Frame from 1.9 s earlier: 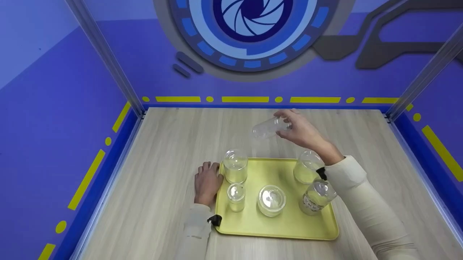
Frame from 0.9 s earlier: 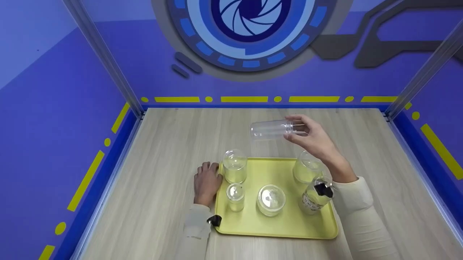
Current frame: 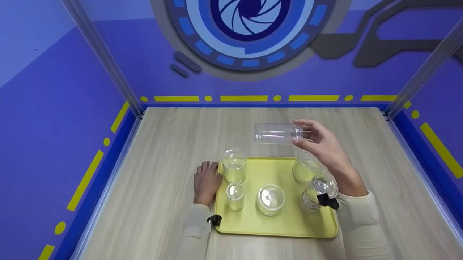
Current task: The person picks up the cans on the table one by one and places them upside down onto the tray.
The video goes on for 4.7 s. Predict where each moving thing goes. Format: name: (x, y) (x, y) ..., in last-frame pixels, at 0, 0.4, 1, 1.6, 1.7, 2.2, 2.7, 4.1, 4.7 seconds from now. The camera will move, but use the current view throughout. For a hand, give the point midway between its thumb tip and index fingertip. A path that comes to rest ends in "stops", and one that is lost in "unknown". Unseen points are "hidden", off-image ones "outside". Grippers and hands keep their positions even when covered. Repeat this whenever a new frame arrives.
tall clear plastic can: (278, 134) (279, 136) (279, 144) (281, 147) (282, 147) (284, 147) (285, 147) (280, 149) (279, 150)
left hand: (222, 171) (222, 171) (222, 171) (220, 169) (220, 167) (218, 155) (220, 148) (256, 145) (264, 149)
right hand: (295, 134) (296, 138) (296, 145) (297, 148) (297, 147) (300, 148) (301, 148) (297, 150) (295, 150)

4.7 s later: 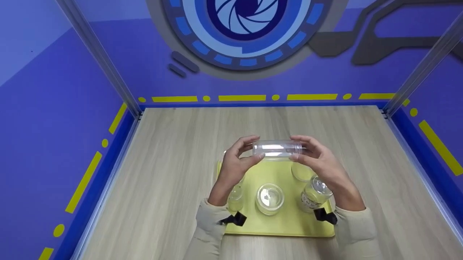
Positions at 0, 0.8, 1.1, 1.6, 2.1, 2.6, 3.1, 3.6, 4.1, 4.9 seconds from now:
tall clear plastic can: (277, 149) (277, 150) (275, 150) (271, 148) (266, 147) (262, 145) (261, 145) (260, 145) (261, 146) (262, 149)
right hand: (294, 150) (295, 150) (299, 149) (310, 149) (324, 150) (331, 153) (339, 159) (341, 164) (338, 172) (334, 182)

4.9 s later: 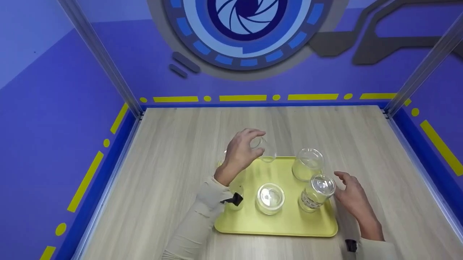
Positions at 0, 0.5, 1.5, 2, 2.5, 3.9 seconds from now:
tall clear plastic can: (263, 149) (263, 151) (263, 157) (263, 159) (265, 161) (267, 163)
left hand: (266, 143) (267, 145) (271, 150) (271, 152) (275, 156) (278, 159)
right hand: (335, 182) (331, 188) (327, 192) stops

